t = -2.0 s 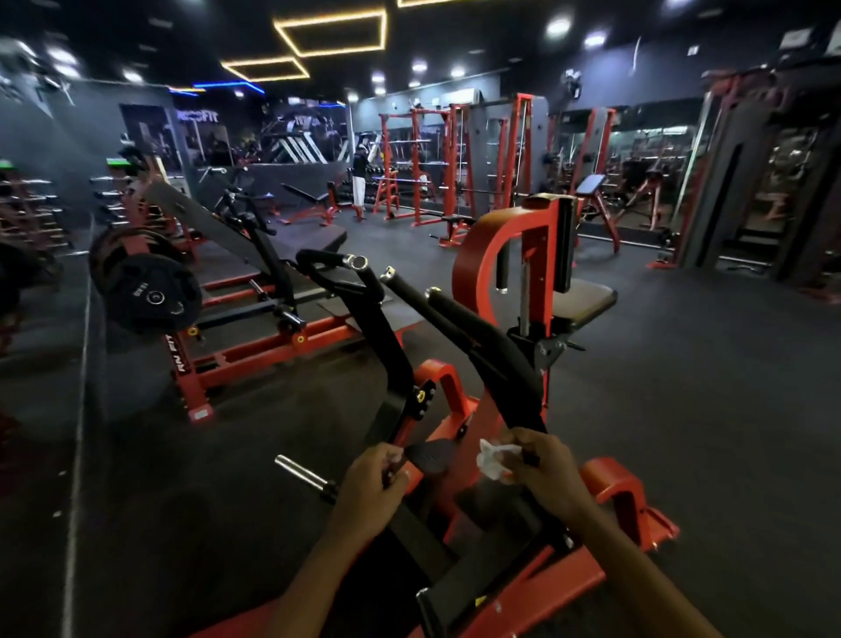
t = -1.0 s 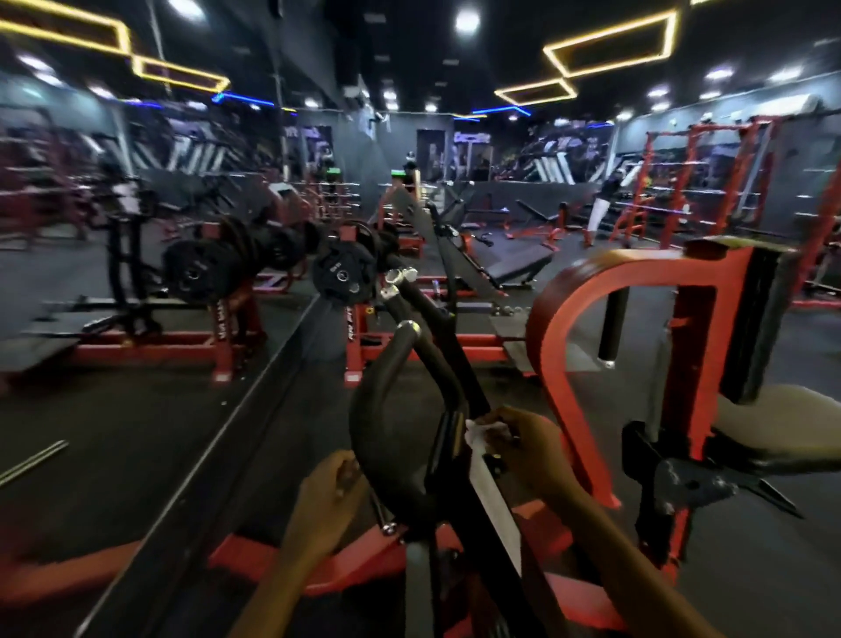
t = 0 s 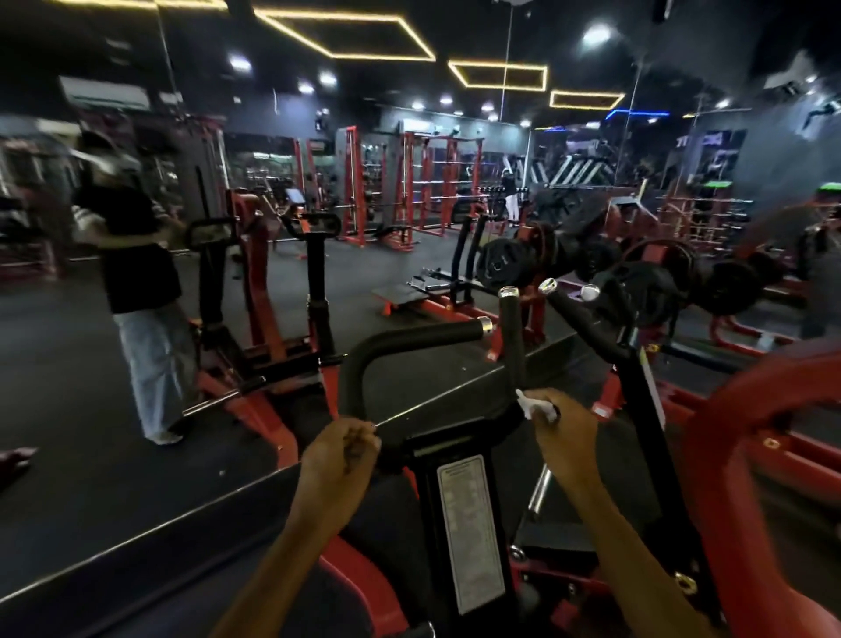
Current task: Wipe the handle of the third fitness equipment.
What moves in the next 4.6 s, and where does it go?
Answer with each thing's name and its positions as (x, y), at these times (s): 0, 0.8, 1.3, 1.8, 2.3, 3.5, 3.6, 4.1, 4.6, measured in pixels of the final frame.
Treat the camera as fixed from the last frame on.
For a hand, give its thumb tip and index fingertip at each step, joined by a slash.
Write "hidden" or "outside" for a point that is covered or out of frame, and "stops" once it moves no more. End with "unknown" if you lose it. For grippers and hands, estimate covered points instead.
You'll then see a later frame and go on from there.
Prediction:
small crumpled white wipe: (535, 406) (509, 398) (497, 414) (526, 411) (515, 435) (497, 410) (507, 398) (503, 443) (536, 390)
left hand: (373, 440)/(374, 430) (471, 441)/(450, 427) (475, 433)/(453, 432) (475, 435)/(452, 428) (475, 434)/(452, 428) (474, 435)/(451, 427) (474, 434)/(451, 426) (475, 435)/(453, 428) (484, 428)/(463, 423)
right hand: (520, 396)/(518, 400) (514, 405)/(504, 402) (497, 440)/(490, 420) (524, 423)/(523, 413) (512, 430)/(514, 434) (513, 423)/(501, 414) (521, 407)/(506, 397) (499, 451)/(494, 432) (539, 397)/(534, 383)

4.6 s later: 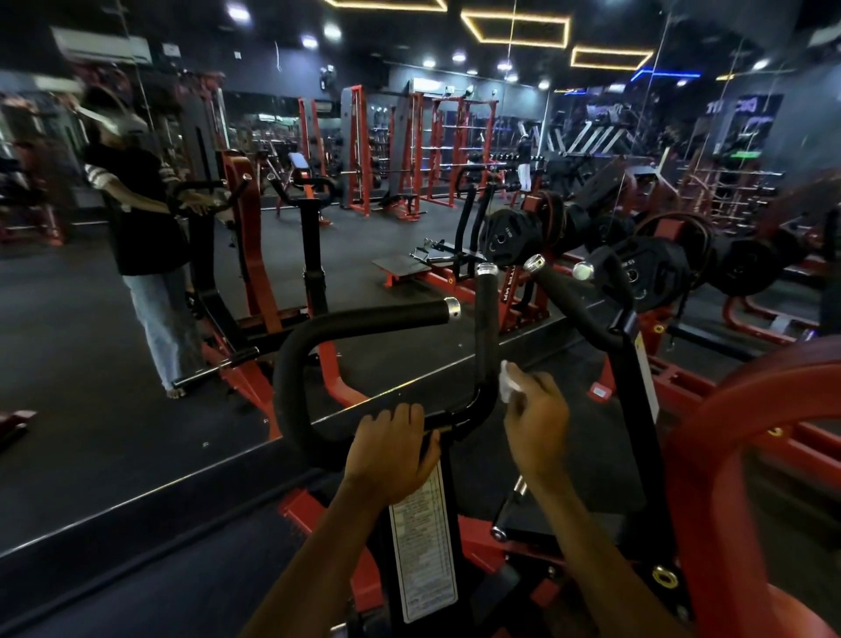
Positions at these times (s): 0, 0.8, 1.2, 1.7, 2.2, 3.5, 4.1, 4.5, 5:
small crumpled white wipe: (507, 383) (486, 316) (483, 269) (487, 309) (490, 378) (501, 280) (502, 318) (503, 368) (474, 381)
left hand: (440, 427)/(422, 418) (436, 429)/(413, 428) (437, 430)/(414, 429) (436, 430)/(413, 429) (437, 429)/(415, 430) (438, 428)/(415, 428) (435, 435)/(416, 412) (437, 443)/(416, 414) (433, 448)/(415, 417)
right hand: (509, 391)/(505, 376) (490, 317)/(490, 315) (494, 269)/(490, 268) (495, 317)/(487, 308) (496, 389)/(488, 374) (501, 284)/(504, 276) (502, 322)/(501, 321) (502, 373)/(502, 370) (485, 394)/(477, 383)

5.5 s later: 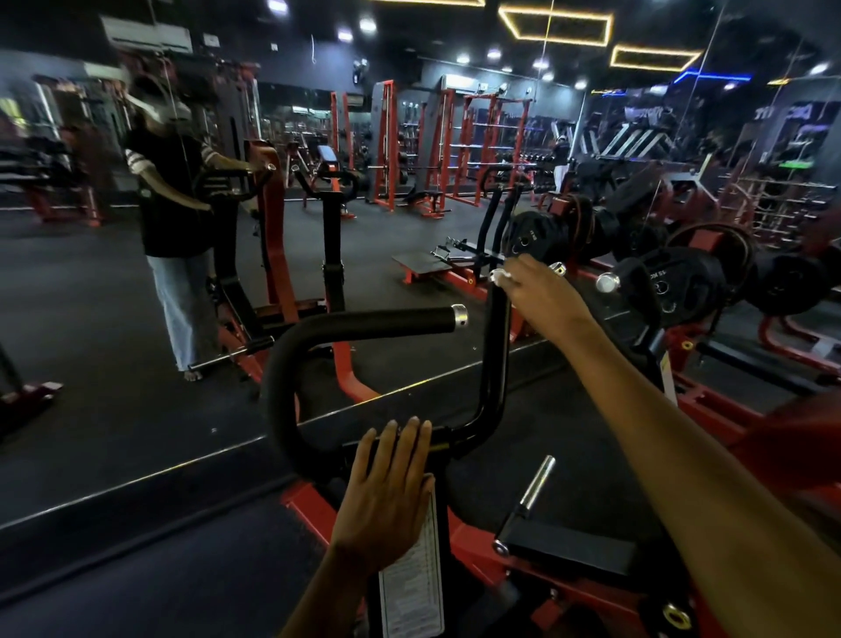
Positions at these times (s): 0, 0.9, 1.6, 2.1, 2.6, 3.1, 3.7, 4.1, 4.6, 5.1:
small crumpled white wipe: (501, 275) hidden hidden (485, 313) (510, 351) (499, 272) (503, 273) (506, 274) (510, 274) (478, 287)
right hand: (533, 306)/(514, 283) (503, 424)/(496, 418) (487, 320)/(470, 311) (503, 344)/(487, 319) (524, 363)/(509, 346) (509, 271)/(496, 265) (502, 281)/(481, 275) (489, 279)/(486, 283) (509, 269)/(512, 279) (498, 289)/(481, 282)

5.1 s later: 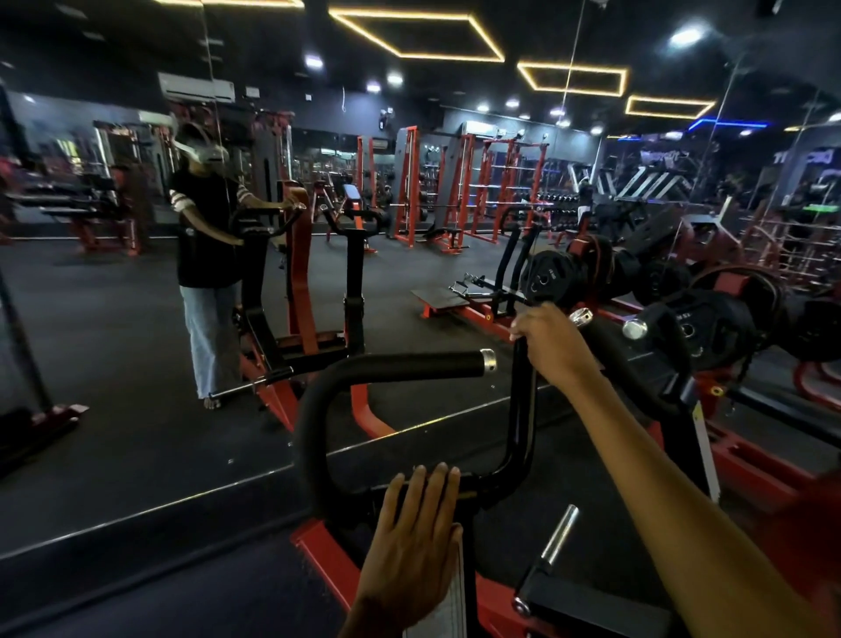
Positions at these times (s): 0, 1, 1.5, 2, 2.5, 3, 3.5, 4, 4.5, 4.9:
small crumpled white wipe: (507, 332) (436, 360) (485, 354) (402, 357) (433, 342) (466, 326) (411, 398) (458, 392) (389, 356) (327, 370)
left hand: (451, 520)/(439, 466) (327, 416)/(337, 355) (326, 414)/(335, 355) (325, 416)/(336, 358) (325, 415)/(336, 358) (325, 417)/(335, 357) (328, 416)/(337, 358) (324, 418)/(334, 358) (318, 434)/(310, 378) (316, 454)/(291, 400)
right hand: (526, 334)/(509, 327) (436, 380)/(435, 356) (481, 380)/(483, 354) (400, 387)/(393, 361) (462, 343)/(454, 345) (469, 326)/(462, 317) (409, 389)/(411, 385) (472, 379)/(474, 382) (387, 366)/(381, 351) (319, 394)/(318, 375)

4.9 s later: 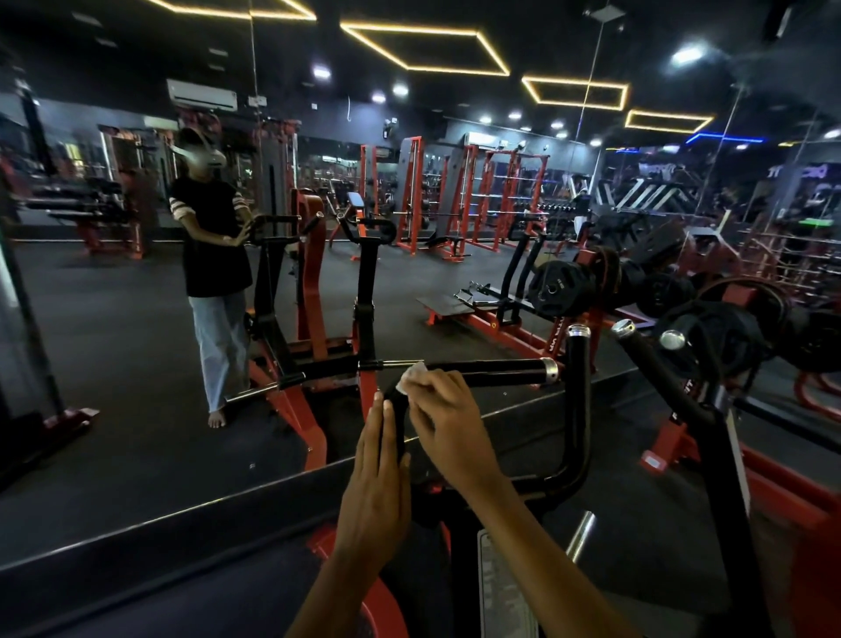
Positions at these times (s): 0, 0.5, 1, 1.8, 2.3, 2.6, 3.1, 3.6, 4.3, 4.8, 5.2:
small crumpled white wipe: (413, 376) (482, 361) (396, 372) (474, 408) (414, 409) (413, 418) (418, 406) (411, 411) (394, 429) (388, 419) (414, 405)
left hand: (408, 455)/(389, 404) (407, 455)/(389, 402) (406, 453)/(390, 401) (406, 457)/(390, 404) (403, 456)/(389, 404) (400, 460)/(389, 406) (382, 374)/(397, 340) (443, 373)/(474, 370) stops
right hand: (409, 399)/(402, 381) (476, 360)/(474, 351) (401, 372)/(395, 373) (475, 401)/(479, 398) (412, 404)/(411, 411) (415, 399)/(417, 403) (427, 397)/(424, 394) (419, 410)/(419, 400) (402, 456)/(390, 430) (395, 421)/(394, 412) (411, 410)/(405, 408)

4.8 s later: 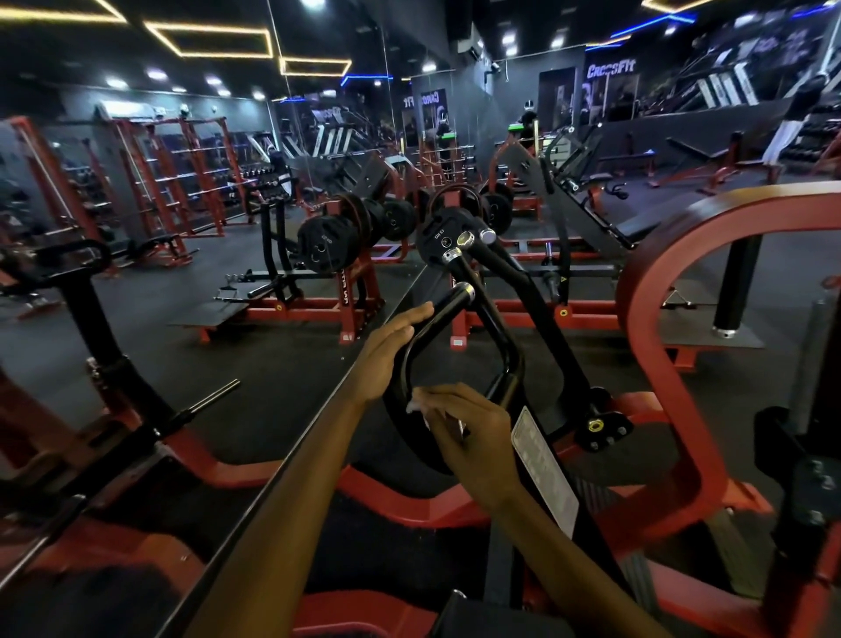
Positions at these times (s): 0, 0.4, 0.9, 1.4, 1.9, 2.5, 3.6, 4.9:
small crumpled white wipe: (417, 404) (417, 380) (413, 383) (409, 387) (442, 445) (414, 409) (443, 450) (450, 441)
left hand: (413, 332)/(431, 315) (412, 334)/(430, 318) (411, 332)/(429, 319) (408, 334)/(427, 318) (411, 331)/(429, 316) (410, 329)/(426, 310) (410, 338)/(415, 316) (407, 340)/(412, 317)
right hand: (427, 400)/(416, 395) (415, 386)/(412, 387) (437, 420)/(432, 421) (414, 405)/(404, 388) (441, 469)/(429, 446) (408, 431)/(399, 415) (445, 453)/(434, 449) (458, 443)/(444, 435)

